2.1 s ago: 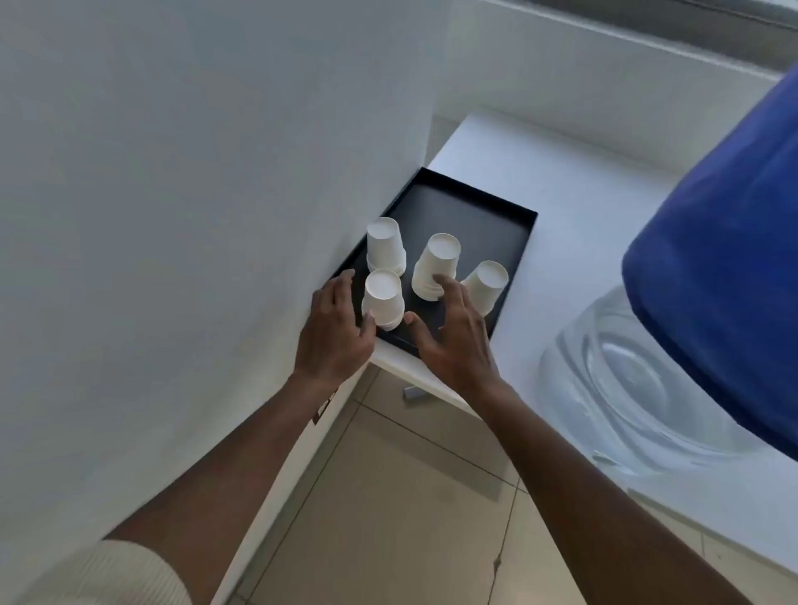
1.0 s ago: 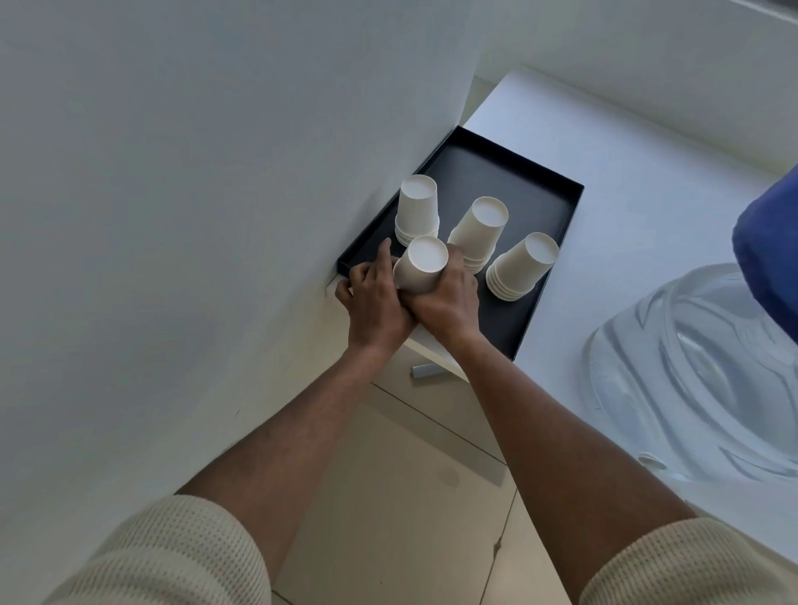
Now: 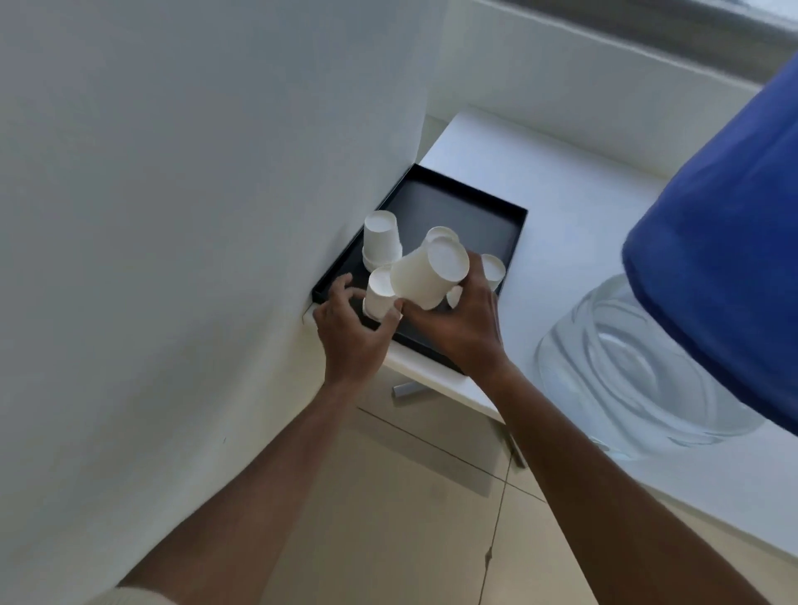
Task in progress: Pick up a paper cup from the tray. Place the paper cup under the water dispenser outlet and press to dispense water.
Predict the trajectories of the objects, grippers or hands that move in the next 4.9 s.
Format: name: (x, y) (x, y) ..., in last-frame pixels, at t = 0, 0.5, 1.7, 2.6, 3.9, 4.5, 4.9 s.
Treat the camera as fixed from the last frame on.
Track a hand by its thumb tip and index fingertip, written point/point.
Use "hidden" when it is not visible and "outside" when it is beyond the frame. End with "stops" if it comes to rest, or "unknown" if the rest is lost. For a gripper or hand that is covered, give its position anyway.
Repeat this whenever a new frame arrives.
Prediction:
white paper cup: (430, 271) (532, 384) (663, 524) (593, 528) (594, 487) stops
left hand: (397, 309)/(353, 281) (491, 355)/(518, 392) (690, 559)/(650, 426) (623, 533)/(592, 466) (647, 468)/(622, 472) (640, 461)/(614, 470) (636, 462)/(616, 467)
right hand: (399, 305)/(443, 253) (488, 417)/(536, 354) (607, 528)/(666, 490) (560, 522)/(602, 502) (561, 476)/(600, 470) stops

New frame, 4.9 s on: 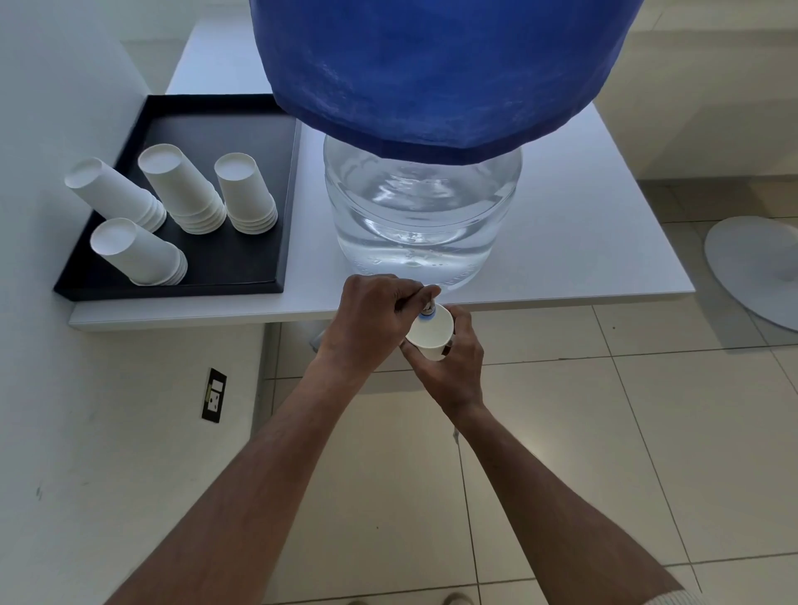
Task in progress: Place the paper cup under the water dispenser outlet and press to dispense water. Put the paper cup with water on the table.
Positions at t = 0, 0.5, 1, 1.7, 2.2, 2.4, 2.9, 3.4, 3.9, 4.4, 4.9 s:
white paper cup: (430, 329) (431, 331) (430, 330) (439, 332) (438, 332) (439, 333) (439, 333) (439, 334) (468, 352) (581, 288) (628, 242)
left hand: (431, 286)/(422, 300) (429, 285)/(423, 300) (430, 278)/(427, 301) (435, 310)/(431, 316) (431, 321)/(427, 324) (431, 322)/(427, 324) (432, 323)/(424, 325) (425, 306)/(424, 323) (375, 337)/(402, 354) (538, 296)/(535, 306) (582, 253)/(588, 258)
right hand: (400, 336)/(434, 313) (401, 338)/(435, 313) (401, 336)/(434, 313) (409, 339)/(435, 314) (412, 342)/(433, 315) (412, 344)/(435, 316) (412, 343)/(437, 317) (411, 344)/(439, 319) (441, 359)/(478, 335) (544, 301)/(590, 266) (590, 254)/(637, 216)

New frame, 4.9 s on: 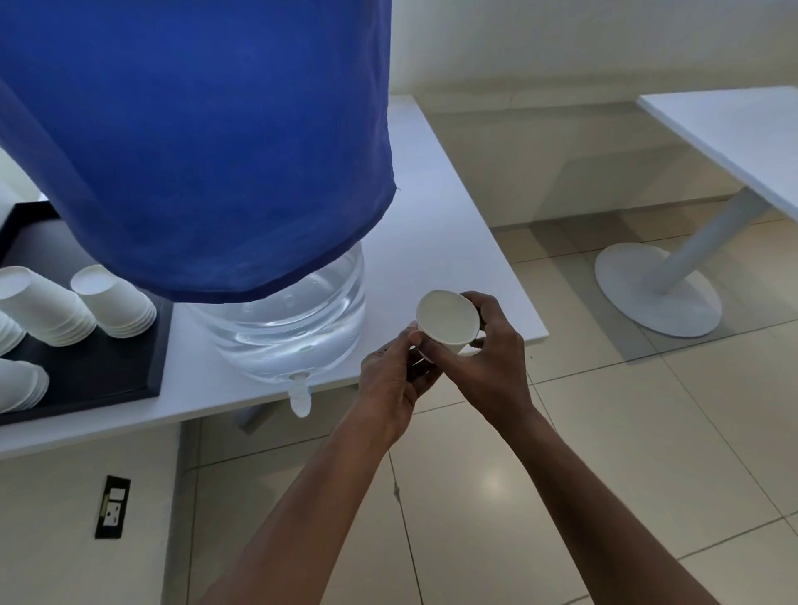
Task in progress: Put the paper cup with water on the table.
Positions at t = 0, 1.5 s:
left hand: (422, 330)/(432, 331) (401, 296)/(427, 318)
right hand: (417, 336)/(454, 297) (427, 323)/(458, 301)

